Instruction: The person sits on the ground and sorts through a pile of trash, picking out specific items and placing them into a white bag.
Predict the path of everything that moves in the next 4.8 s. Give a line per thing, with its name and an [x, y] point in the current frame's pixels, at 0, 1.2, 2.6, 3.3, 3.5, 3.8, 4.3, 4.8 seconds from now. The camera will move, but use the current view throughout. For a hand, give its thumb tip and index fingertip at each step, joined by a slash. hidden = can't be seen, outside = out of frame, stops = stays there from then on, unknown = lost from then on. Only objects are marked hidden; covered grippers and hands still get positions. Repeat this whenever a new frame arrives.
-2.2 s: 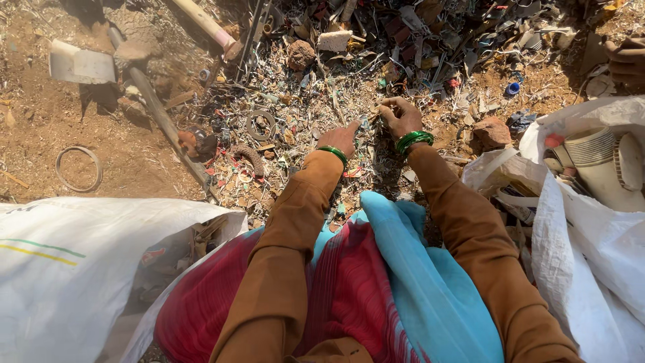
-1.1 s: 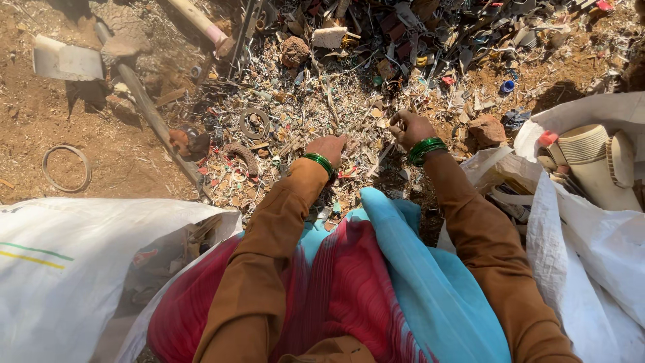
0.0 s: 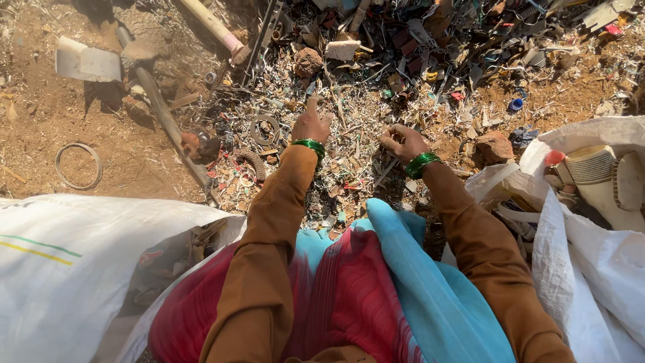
brown rock: [308, 63] [262, 98] hidden [35, 2] stops
flat whitish block: [343, 49] [343, 49] [343, 49] [337, 37] [309, 37] [312, 26] [253, 56] [253, 56]
handful of beige plastic scraps: hidden hidden hidden [299, 50] [290, 38] [296, 53] [311, 81] [325, 107]
left hand: [330, 117]/[318, 99] [273, 102]/[246, 90] [287, 89]/[285, 83] [298, 48]/[299, 59] [294, 41]/[295, 49] [290, 53]/[297, 51] [318, 79]/[328, 70] [263, 86]/[266, 79]
right hand: [384, 139]/[385, 139] [363, 136]/[368, 149] [334, 110]/[329, 104] [346, 46]/[351, 46] [337, 98]/[338, 97] [335, 92]/[328, 69] [349, 45]/[345, 26] [364, 123]/[366, 119]

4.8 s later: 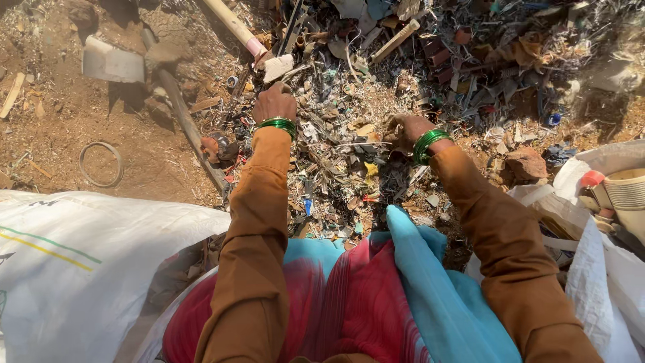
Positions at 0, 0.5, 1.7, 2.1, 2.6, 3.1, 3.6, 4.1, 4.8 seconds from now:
handful of beige plastic scraps: [348, 121] [359, 145] hidden [300, 98] hidden hidden hidden hidden hidden
white sack with green and yellow stripes: [91, 274] [91, 274] [91, 274] [91, 274] [91, 274] [59, 311] [103, 315] stops
left hand: [287, 97]/[290, 89] [364, 152]/[353, 135] [334, 53]/[334, 44] [297, 92]/[303, 89] [349, 230]/[343, 227] [179, 246]/[148, 227] [299, 212]/[294, 197] [298, 193]/[291, 174] [307, 191]/[297, 174]
right hand: [387, 139]/[388, 134] [393, 129]/[394, 113] [396, 98]/[390, 106] [350, 106]/[354, 101] [418, 183]/[420, 183] [158, 274]/[165, 242] [364, 210]/[368, 191] [401, 166]/[423, 167] [367, 184]/[372, 154]

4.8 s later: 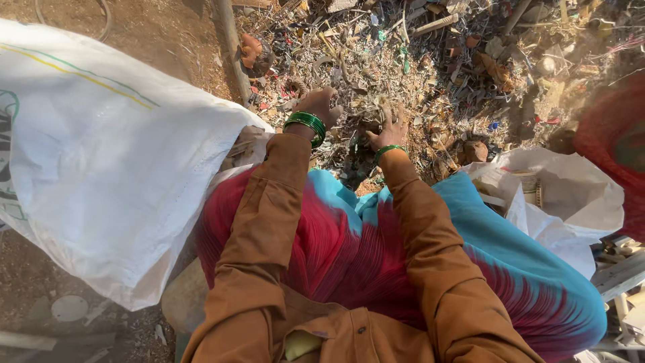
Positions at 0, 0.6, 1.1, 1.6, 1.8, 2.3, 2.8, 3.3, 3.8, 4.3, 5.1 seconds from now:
dark flat ring: hidden hidden hidden hidden hidden hidden hidden [358, 78] [352, 85] [346, 90] [352, 77]
handful of dark and grey scraps: hidden hidden hidden hidden hidden hidden hidden hidden hidden [363, 109] [370, 122]
left hand: [341, 110]/[332, 93] [343, 102]/[339, 86] [337, 98]/[333, 80] [337, 96]/[331, 78] [334, 92]/[330, 74] [336, 100]/[333, 84] [328, 97]/[326, 82] [335, 96]/[334, 80] [337, 96]/[333, 79] [334, 95]/[333, 80] [347, 104]/[349, 88]
right hand: [369, 132]/[384, 106] [330, 136]/[330, 107] [358, 149]/[370, 131] [367, 76]/[379, 48] [334, 63]/[345, 39] [380, 105]/[395, 91] [349, 78]/[348, 56] [345, 146]/[362, 121] [350, 80]/[365, 44] [369, 135]/[360, 112] [381, 134]/[369, 119]

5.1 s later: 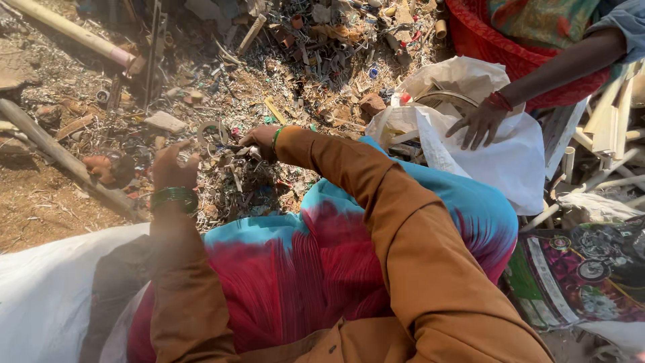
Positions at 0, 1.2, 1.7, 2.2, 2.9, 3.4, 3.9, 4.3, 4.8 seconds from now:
flat whitish block: [165, 122] [165, 122] [165, 122] [165, 122] [165, 122] [165, 122] [160, 120] [164, 110] [170, 95]
left hand: [196, 155]/[187, 141] [200, 192]/[187, 182] [246, 203]/[241, 192] [241, 206]/[240, 195] [61, 146]/[36, 129] [48, 141]/[22, 130] [64, 145]/[39, 136] [131, 149]/[113, 139] [198, 193]/[155, 148]
right hand: [259, 152]/[238, 148] [461, 234]/[459, 234] [381, 153]/[374, 147] [252, 183]/[234, 185] [182, 148]/[162, 152] [220, 135]/[207, 140] [174, 163]/[153, 163] [159, 109]/[153, 89] [195, 130]/[190, 116]

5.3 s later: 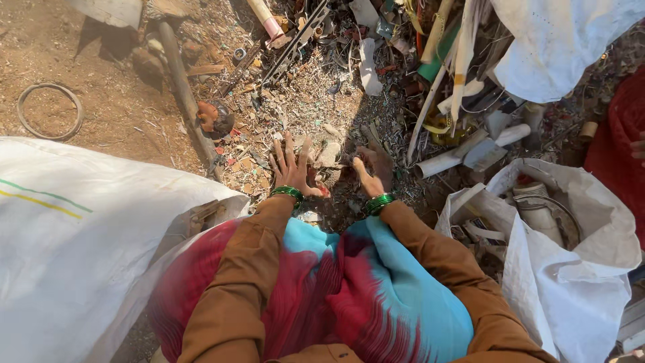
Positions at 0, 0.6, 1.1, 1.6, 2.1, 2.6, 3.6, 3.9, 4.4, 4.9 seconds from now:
flat whitish block: [329, 153] [329, 153] [329, 153] [329, 153] [329, 153] [357, 180] hidden hidden hidden hidden
short pale yellow strip: [379, 147] [379, 147] [379, 147] [328, 134] [343, 137] stops
left hand: [318, 195]/[306, 140] [325, 202]/[320, 146] [326, 203]/[320, 145] [331, 198]/[312, 143] [341, 184]/[327, 145] [334, 158]/[329, 151] [366, 209]/[358, 177] [324, 210]/[312, 184] [302, 191]/[304, 166] [303, 189]/[307, 159]
right hand: [358, 163]/[362, 151] [375, 141]/[377, 137] [389, 111]/[405, 96] [333, 149]/[332, 147] [338, 199]/[365, 155] [328, 193]/[344, 145] [485, 313]/[488, 294] [488, 344]/[484, 328] [430, 234]/[428, 220] [403, 182]/[404, 176]

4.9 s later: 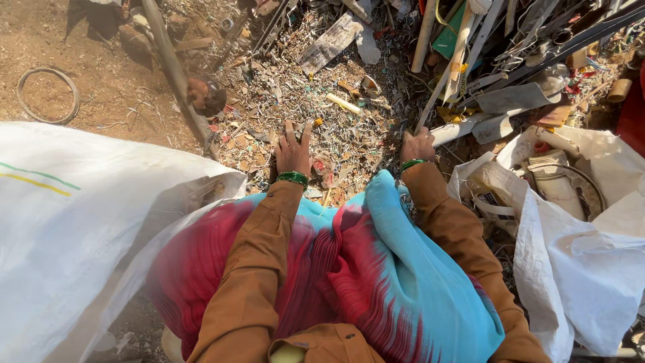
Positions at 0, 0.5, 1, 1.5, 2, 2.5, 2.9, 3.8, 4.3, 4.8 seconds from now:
short pale yellow strip: [344, 104] [323, 94] [324, 89] [325, 84] [343, 91] [344, 95] [345, 98] [351, 102] hidden hidden
left hand: [305, 153]/[306, 121] [278, 135]/[272, 107] [289, 144]/[270, 105] [302, 141]/[292, 109] [306, 162]/[301, 124] [314, 148]/[309, 121] [305, 156]/[305, 116] [319, 169]/[310, 117] [325, 153]/[327, 118] [319, 147]/[315, 114]
right hand: [409, 140]/[409, 135] [335, 130]/[326, 109] [302, 128]/[283, 111] [309, 124]/[308, 105] [339, 132]/[327, 116] [330, 175]/[312, 165] [347, 146]/[331, 124] [344, 141]/[331, 126] [348, 159]/[327, 150] [343, 151]/[318, 139]

